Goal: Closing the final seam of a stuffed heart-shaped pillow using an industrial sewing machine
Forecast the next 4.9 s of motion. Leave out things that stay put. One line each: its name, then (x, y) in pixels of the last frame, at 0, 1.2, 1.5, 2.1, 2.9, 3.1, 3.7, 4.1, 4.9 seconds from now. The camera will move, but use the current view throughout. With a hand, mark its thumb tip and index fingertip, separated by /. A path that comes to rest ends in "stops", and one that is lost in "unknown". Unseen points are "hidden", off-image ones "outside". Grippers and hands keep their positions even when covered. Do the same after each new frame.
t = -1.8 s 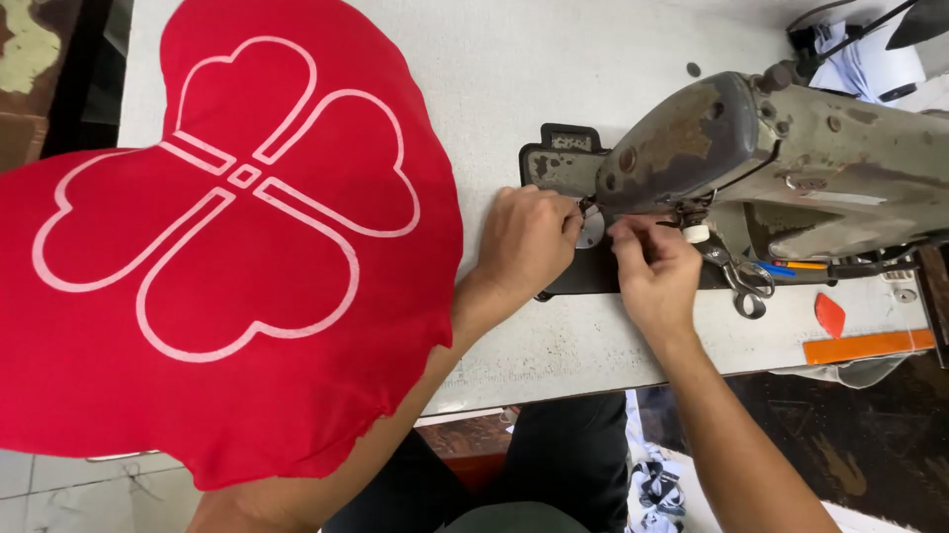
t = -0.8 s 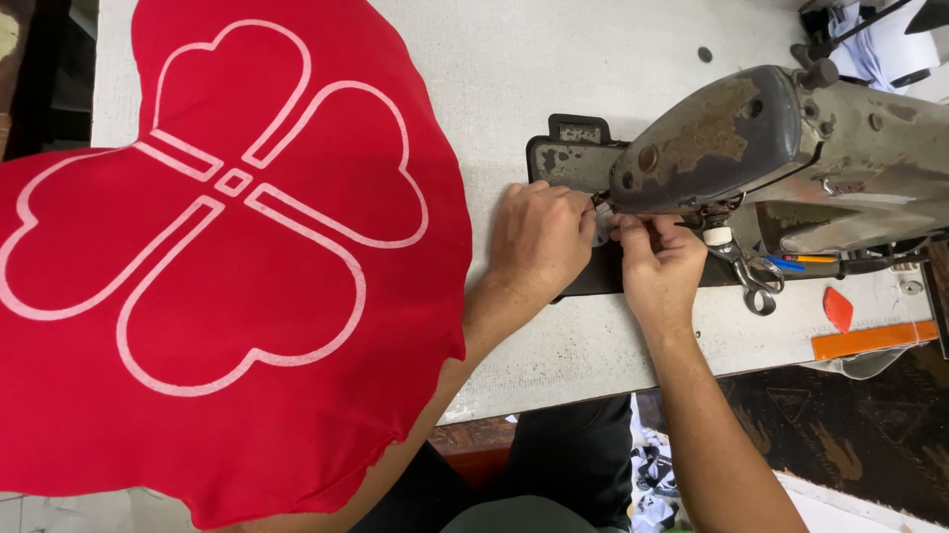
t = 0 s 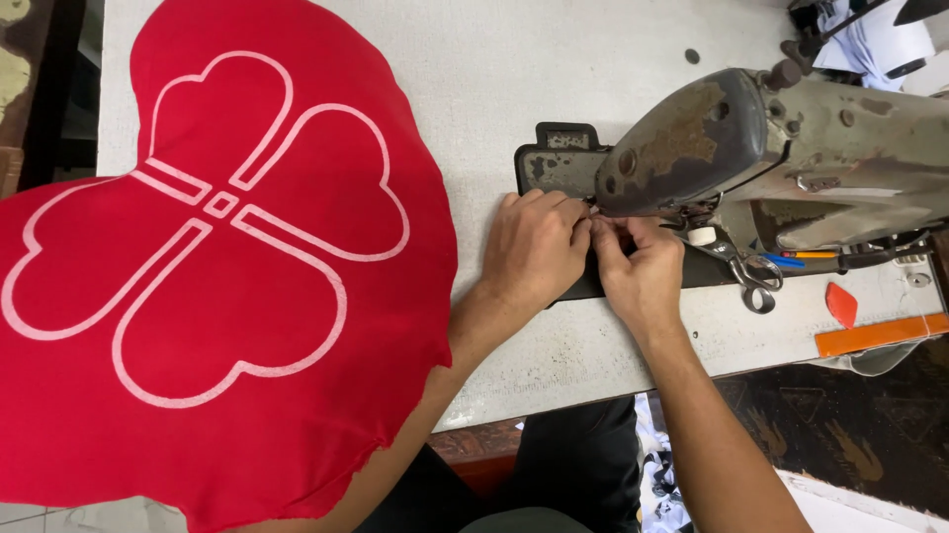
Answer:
red heart-shaped pillow with clover print: (234, 264) (234, 264) (234, 264) (234, 264) (285, 293) (299, 298) (256, 260) (263, 251) (295, 255)
left hand: (582, 221)/(585, 216) (604, 448)/(612, 411) (614, 281)/(625, 259) (599, 317)/(604, 284) (425, 340)/(324, 264) (476, 377)/(431, 305) (421, 341)/(445, 297) (446, 366)/(467, 326) (523, 311)/(520, 296)
right hand: (601, 219)/(593, 224) (637, 273)/(626, 272) (641, 287)/(635, 292) (638, 154)/(640, 176) (510, 416)/(486, 345) (517, 416)/(491, 347) (466, 347)/(455, 357) (480, 362)/(465, 331) (492, 341)/(482, 348)

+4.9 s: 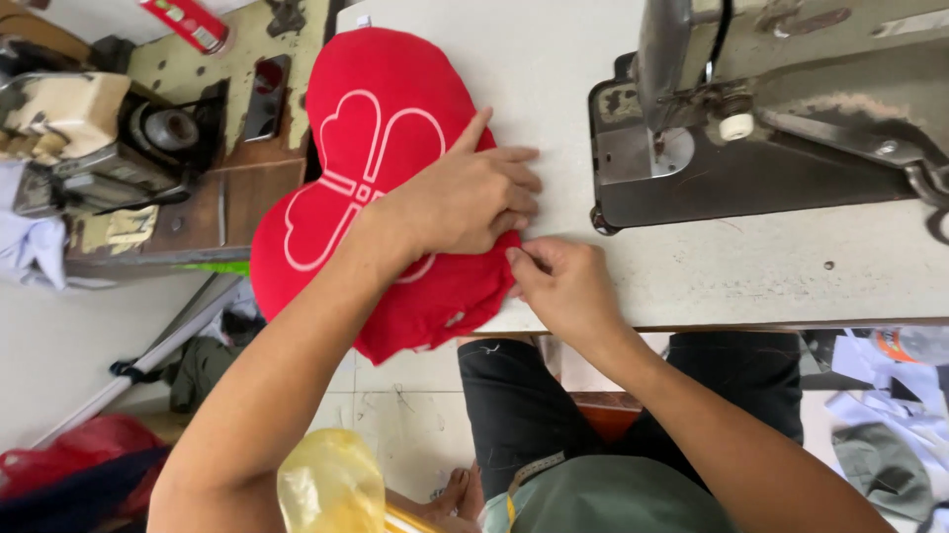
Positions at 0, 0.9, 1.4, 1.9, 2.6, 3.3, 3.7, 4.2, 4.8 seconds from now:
red heart-shaped pillow with clover print: (393, 200) (465, 206) (463, 206) (478, 200) (478, 191) (498, 120) (503, 110) stops
left hand: (527, 226)/(534, 217) (615, 215)/(605, 218) (615, 220)/(607, 209) (630, 203)/(635, 190) (630, 236)/(623, 238) (603, 223)/(625, 165) (613, 213)/(630, 161) (614, 213)/(638, 178) (616, 216)/(634, 180)
right hand: (511, 254)/(510, 262) (611, 248)/(612, 244) (619, 248)/(611, 249) (641, 239)/(653, 262) (637, 278)/(643, 249) (628, 229)/(647, 181) (630, 233)/(652, 173) (677, 153)/(686, 151) (673, 157)/(677, 160)

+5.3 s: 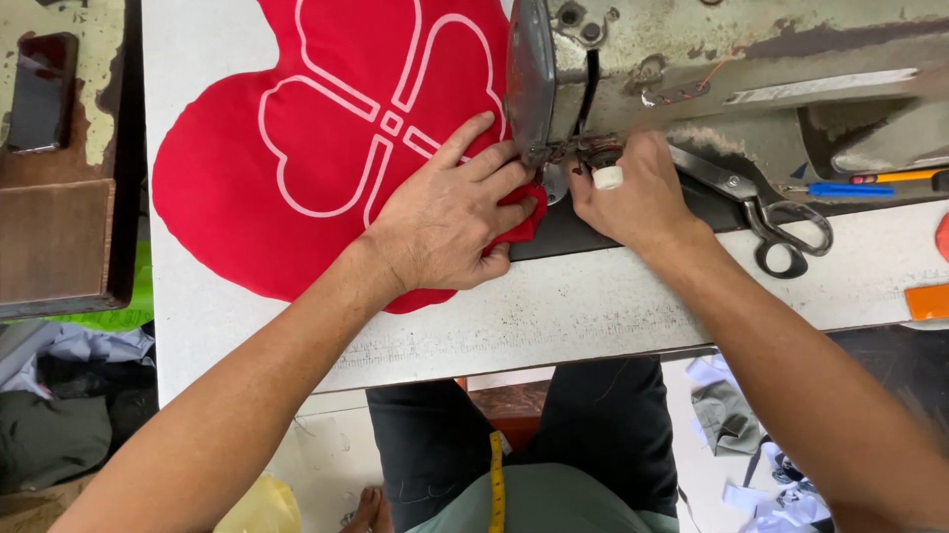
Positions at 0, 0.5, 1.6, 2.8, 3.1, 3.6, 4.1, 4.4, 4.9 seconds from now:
left hand: (509, 250)/(527, 204) (510, 251)/(518, 206) (525, 232)/(512, 215) (528, 199)/(516, 200) (522, 191)/(517, 196) (521, 194)/(512, 199) (519, 202)/(511, 196) (519, 202)/(511, 197) (524, 194)/(514, 199)
right hand: (582, 171)/(621, 185) (919, 168)/(908, 159) (549, 216)/(541, 213) (578, 222)/(562, 222) (558, 217)/(546, 214) (539, 193)/(523, 184) (540, 199)/(534, 185) (567, 247)/(552, 230) (550, 262)/(535, 206)

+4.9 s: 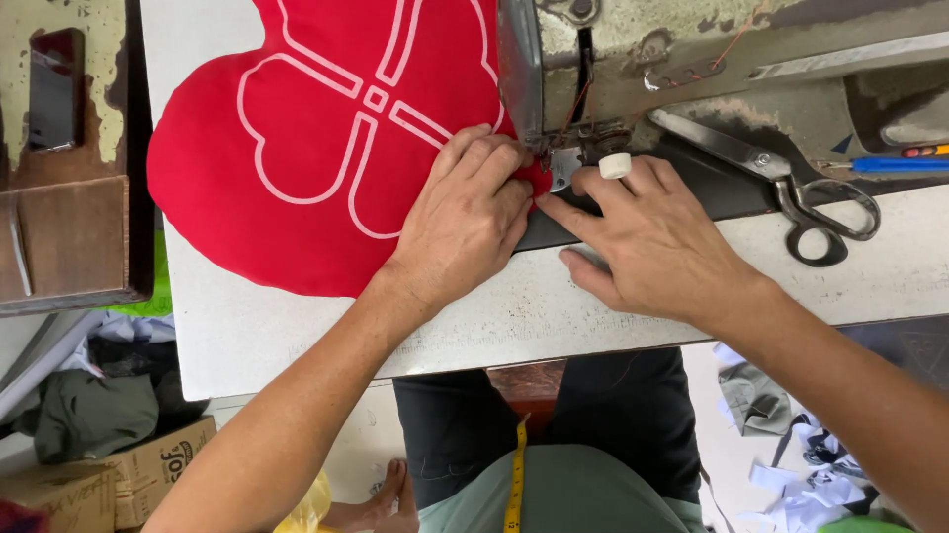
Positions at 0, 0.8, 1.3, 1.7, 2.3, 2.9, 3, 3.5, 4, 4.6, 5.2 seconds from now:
left hand: (533, 187)/(522, 191) (541, 191)/(521, 202) (537, 195)/(521, 191) (536, 192)/(523, 189) (527, 178)/(524, 181) (535, 191)/(531, 193) (538, 191)/(532, 192) (533, 187)/(525, 195) (525, 184)/(524, 193) (527, 226)/(538, 205) (524, 225)/(538, 200)
right hand: (562, 256)/(546, 196) (556, 190)/(541, 189) (546, 183)/(555, 185) (545, 187)/(561, 188) (547, 185)/(557, 185) (577, 209)/(557, 180) (589, 198)/(566, 177) (546, 194)/(538, 187) (544, 182)/(557, 194) (583, 227)/(569, 177) (569, 204)/(555, 188)

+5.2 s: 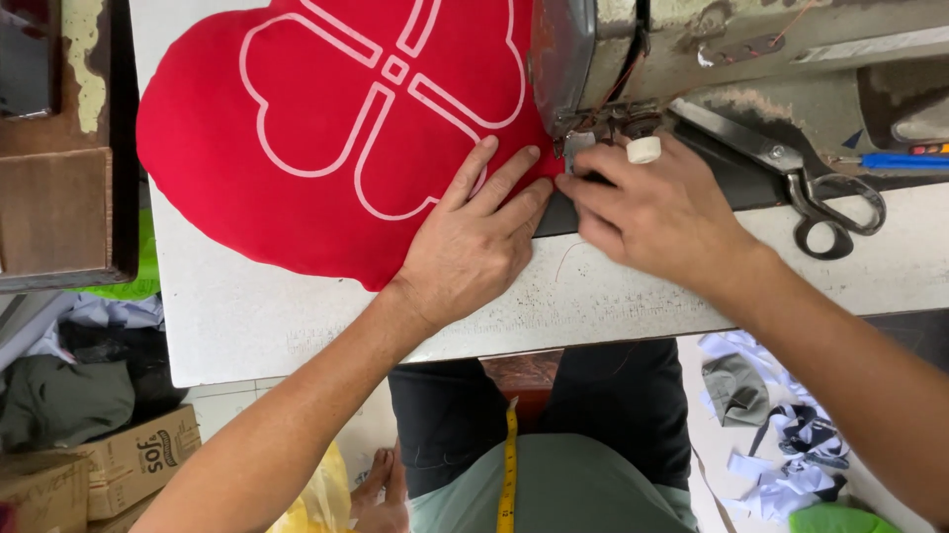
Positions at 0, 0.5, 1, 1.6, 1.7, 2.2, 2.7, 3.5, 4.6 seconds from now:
red heart-shaped pillow with clover print: (380, 89) (378, 90) (375, 88) (370, 73) (378, 82) (375, 73) (395, 120) (420, 286) (401, 254)
left hand: (534, 218)/(549, 192) (539, 220)/(549, 192) (548, 213)/(553, 176) (549, 209)/(550, 167) (548, 209)/(549, 167) (544, 205)/(551, 168) (486, 162)/(464, 67) (588, 222)/(538, 187) (535, 218)/(541, 173)
right hand: (581, 198)/(567, 181) (585, 209)/(563, 177) (630, 195)/(622, 155) (388, 470)/(388, 461) (388, 470)/(388, 461) (389, 470)/(387, 462) (624, 333)/(613, 295) (542, 359)/(552, 300) (587, 280)/(588, 234)

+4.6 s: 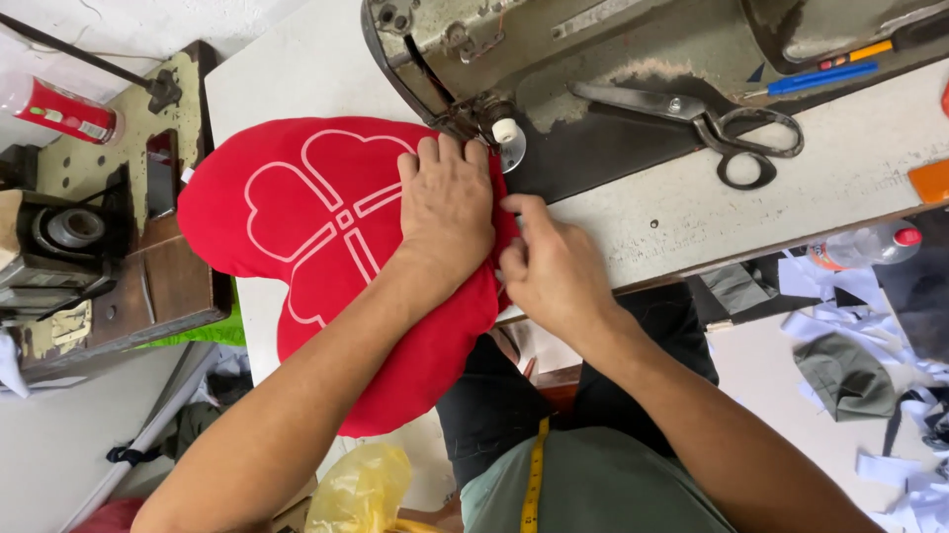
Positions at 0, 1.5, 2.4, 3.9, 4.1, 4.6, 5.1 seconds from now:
red heart-shaped pillow with clover print: (363, 252) (367, 240) (354, 232) (363, 232) (365, 231) (362, 220) (357, 223)
left hand: (478, 209)/(473, 172) (503, 206)/(498, 211) (492, 209)/(486, 215) (485, 215)/(475, 205) (489, 221)/(481, 211) (505, 212)/(502, 214) (515, 214)/(509, 215)
right hand: (518, 248)/(509, 210) (518, 257)/(516, 208) (505, 240)/(506, 195) (526, 268)/(533, 249) (531, 267)/(530, 246) (531, 266)/(527, 247) (536, 256)/(541, 246)

